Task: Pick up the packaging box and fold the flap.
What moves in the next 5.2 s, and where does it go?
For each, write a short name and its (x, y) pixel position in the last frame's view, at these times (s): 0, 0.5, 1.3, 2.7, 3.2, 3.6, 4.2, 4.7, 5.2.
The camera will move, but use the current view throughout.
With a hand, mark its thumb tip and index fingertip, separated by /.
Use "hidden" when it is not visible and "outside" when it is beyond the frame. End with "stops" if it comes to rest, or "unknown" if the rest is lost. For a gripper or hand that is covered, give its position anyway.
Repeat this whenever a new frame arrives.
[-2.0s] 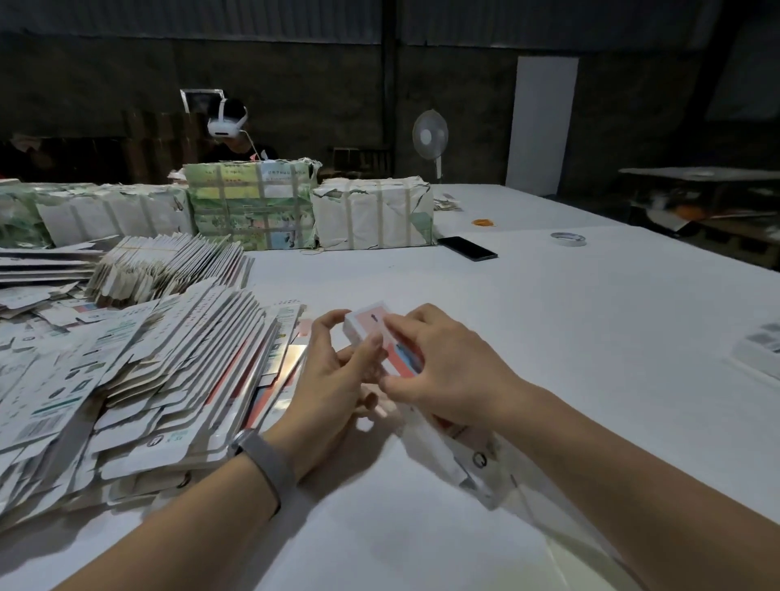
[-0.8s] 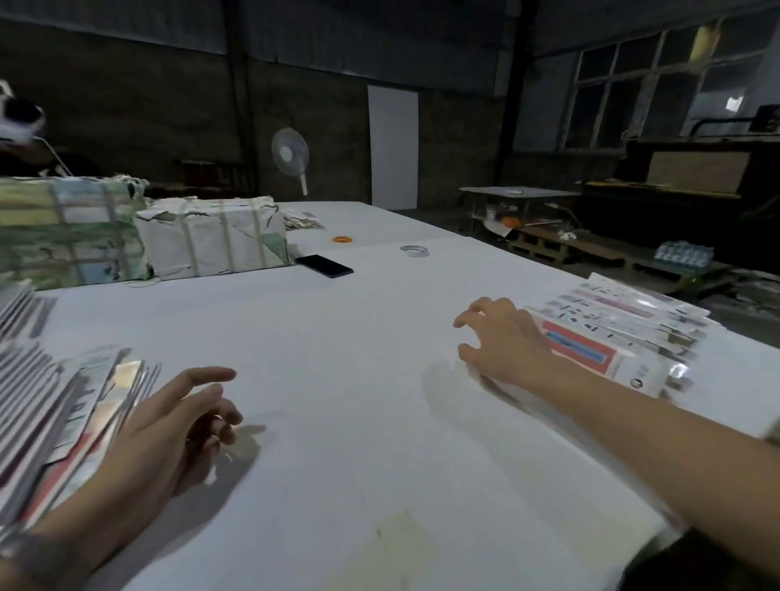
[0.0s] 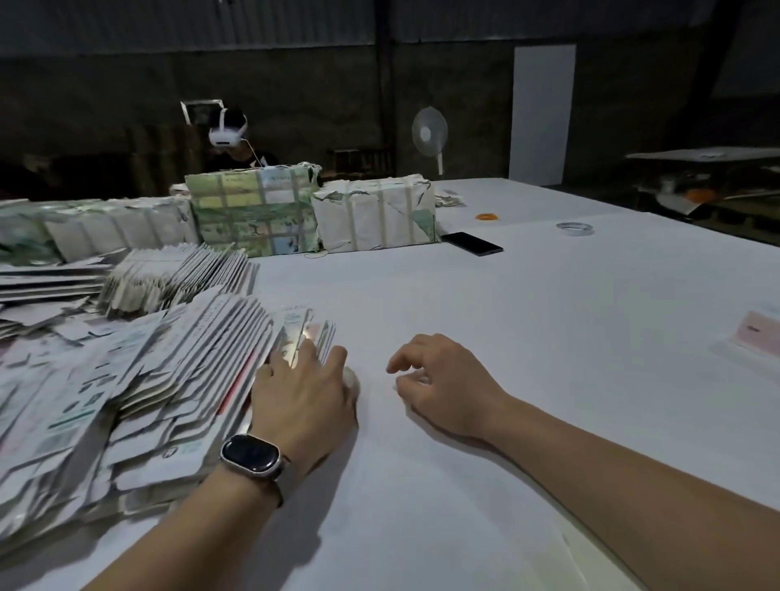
white and pink toothbrush box: (307, 344) (317, 346) (395, 327) (399, 372) (400, 382) (397, 386) (402, 407) (417, 420) (419, 421)
left hand: (347, 375)/(336, 358) (375, 379)/(369, 363) (352, 342)/(382, 328) (385, 327)/(377, 339) (384, 322)/(388, 335) (371, 325)/(398, 333) (372, 326)/(390, 337) (387, 333)/(382, 315) (393, 340)/(386, 322)
right hand: (398, 376)/(385, 373) (396, 376)/(382, 373) (421, 307)/(443, 284) (411, 313)/(382, 311) (401, 322)/(380, 307) (400, 324)/(396, 307) (398, 325)/(387, 307) (410, 319)/(404, 298) (412, 323)/(399, 321)

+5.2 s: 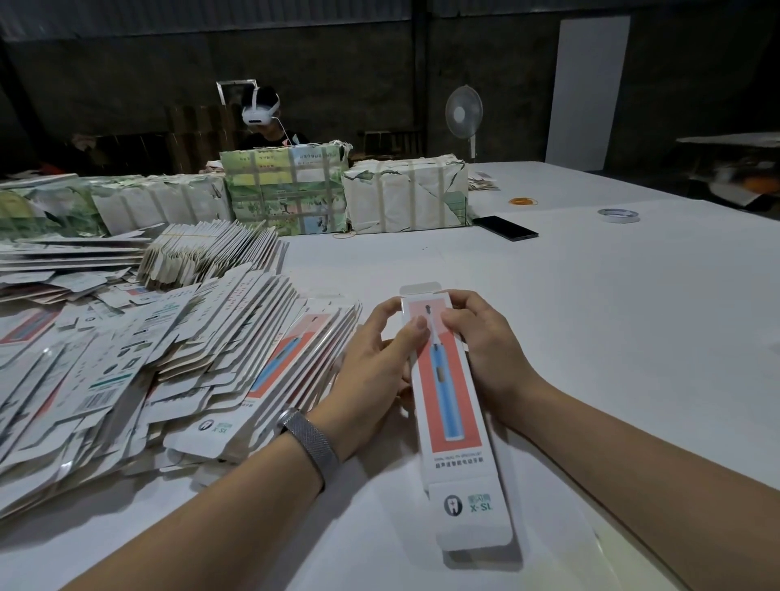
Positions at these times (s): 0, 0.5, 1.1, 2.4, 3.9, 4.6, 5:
white and pink toothbrush box: (447, 405) (450, 405) (451, 407) (429, 427) (421, 431) (425, 416) (429, 417)
left hand: (425, 320)/(418, 303) (420, 319)/(408, 302) (427, 324)/(415, 310) (438, 336)/(436, 315) (436, 339)/(437, 313) (415, 322)/(410, 301) (416, 321)/(411, 301)
right hand: (445, 305)/(431, 302) (446, 305)/(449, 283) (442, 305)/(428, 294) (442, 317)/(446, 331) (448, 314)/(441, 320) (433, 314)/(445, 306) (437, 310)/(448, 313)

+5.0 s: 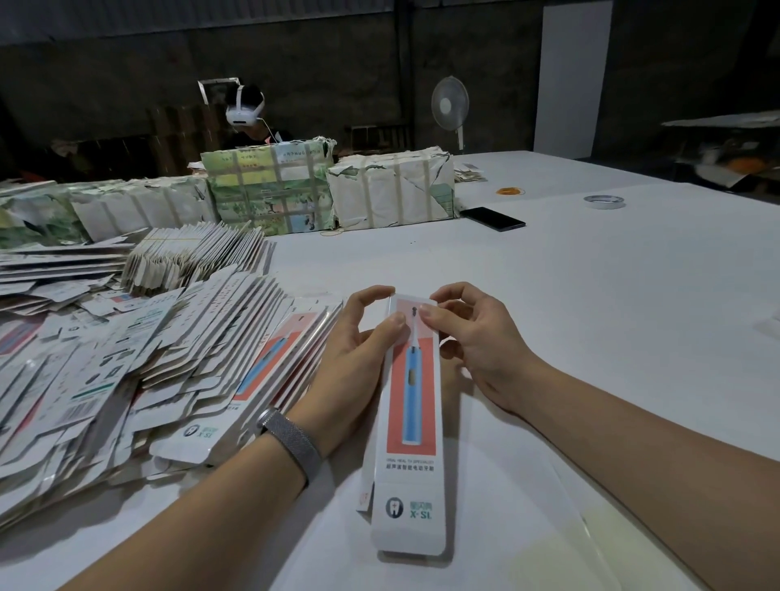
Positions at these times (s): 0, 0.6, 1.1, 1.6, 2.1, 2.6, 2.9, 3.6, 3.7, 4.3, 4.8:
white and pink toothbrush box: (412, 411) (458, 367) outside outside hidden hidden hidden hidden hidden hidden hidden
white and pink toothbrush box: hidden hidden hidden hidden (321, 323) (365, 344) (394, 332) (417, 306) (415, 325) (409, 352) (411, 371)
left hand: (401, 315)/(396, 295) (399, 306)/(382, 291) (404, 324)/(409, 303) (416, 345)/(435, 332) (335, 355)/(333, 319) (357, 337)/(374, 302) (393, 301)/(405, 288) (396, 289)/(393, 269) (393, 283)/(414, 281) (451, 315)/(452, 296) (439, 327)/(404, 285)
right hand: (422, 304)/(434, 306) (406, 370)/(414, 288) outside (590, 306)/(585, 284) (421, 353)/(405, 359) (415, 348)/(402, 347) (393, 326)/(400, 312) (434, 277)/(415, 280) (436, 288)/(415, 291) (416, 300)/(420, 270) (419, 302)/(407, 289)

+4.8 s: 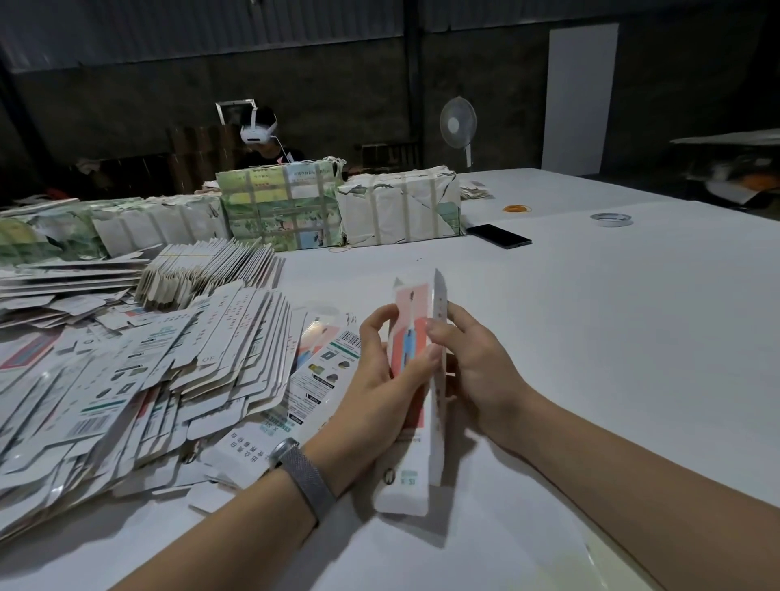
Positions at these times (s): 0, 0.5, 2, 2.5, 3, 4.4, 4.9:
white and pink toothbrush box: (414, 390) (431, 386) (417, 422) (418, 423) (417, 425) (432, 445) (427, 448)
left hand: (442, 347)/(408, 304) (444, 354)/(379, 291) (398, 333)/(405, 313) (403, 336)/(406, 317) (401, 338)/(407, 311) (426, 353)/(424, 326) (425, 359)/(430, 315)
right hand: (423, 321)/(411, 307) (430, 317)/(415, 281) (421, 322)/(423, 315) (422, 327)/(432, 315) (420, 331)/(422, 308) (436, 329)/(432, 335) (438, 327)/(432, 334)

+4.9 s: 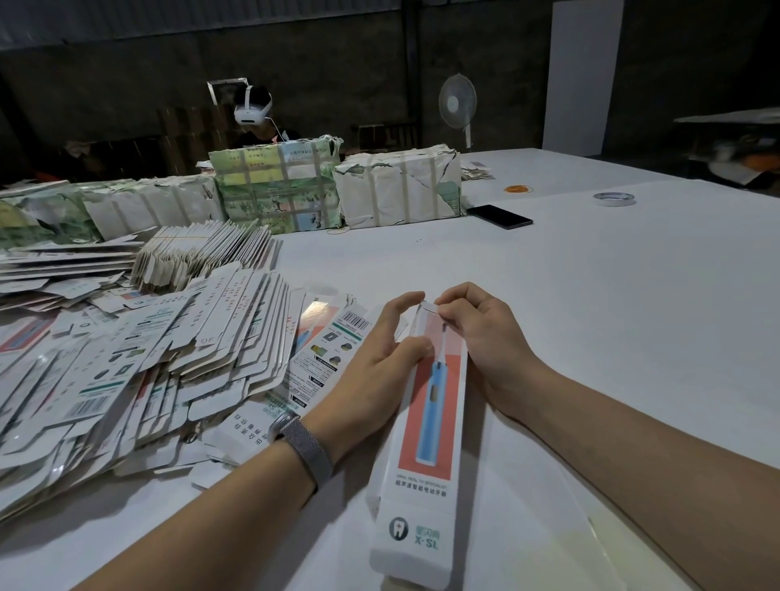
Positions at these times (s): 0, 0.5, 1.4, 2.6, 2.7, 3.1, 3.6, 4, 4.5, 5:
white and pink toothbrush box: (430, 424) (425, 427) (422, 415) (492, 347) (564, 326) outside outside outside hidden hidden
white and pink toothbrush box: (305, 381) (305, 381) (305, 381) (305, 381) (305, 381) (305, 381) (305, 381) (337, 346) (401, 336) (434, 386)
left hand: (427, 337)/(431, 293) (427, 340)/(433, 292) (405, 323)/(408, 295) (407, 304)/(391, 272) (407, 303)/(397, 278) (405, 319)/(411, 300) (416, 340)/(435, 326) (381, 362)/(376, 334) (419, 310)/(413, 276) (404, 321)/(421, 310)
right hand: (440, 306)/(434, 312) (443, 309)/(437, 313) (435, 308)/(435, 300) (446, 332)/(450, 255) (513, 315)/(511, 251) outside (641, 313)/(633, 292) (419, 354)/(409, 337) (426, 310)/(421, 295) (426, 315)/(460, 262)

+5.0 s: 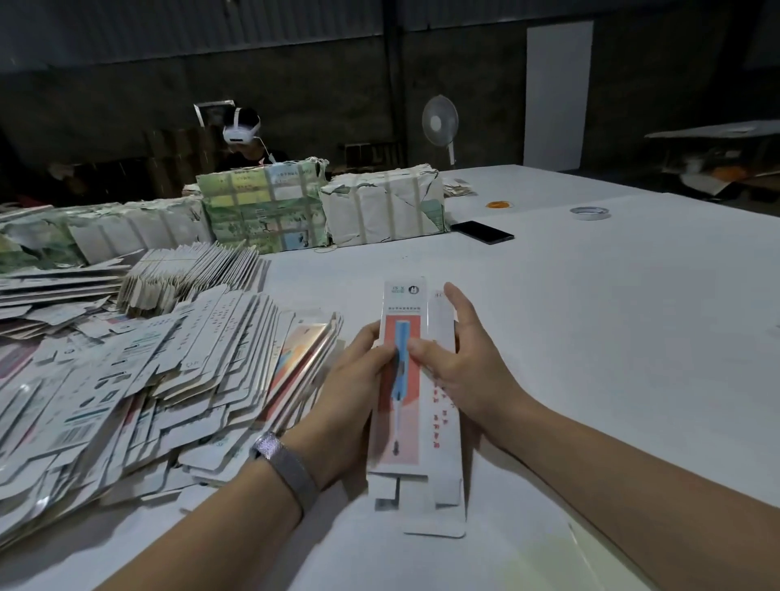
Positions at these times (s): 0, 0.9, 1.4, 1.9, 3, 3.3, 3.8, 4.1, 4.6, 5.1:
white and pink toothbrush box: (417, 402) (386, 397) (420, 401) (424, 412) (425, 428) (428, 427) (426, 428) (425, 427) (430, 440) (424, 438)
left hand: (389, 338)/(405, 328) (379, 316)/(410, 332) (401, 332)/(412, 318) (393, 328)/(387, 302) (409, 344)/(411, 318) (417, 344)/(401, 316) (416, 347)/(411, 321) (414, 344)/(410, 321) (422, 353)/(419, 326) (428, 349)/(427, 327)
right hand: (410, 332)/(441, 279) (404, 330)/(430, 292) (424, 321)/(415, 300) (414, 325)/(394, 305) (427, 329)/(426, 311) (430, 328)/(431, 298) (424, 331)/(419, 316) (422, 327)/(412, 310) (422, 317)/(433, 325) (422, 328)/(424, 332)

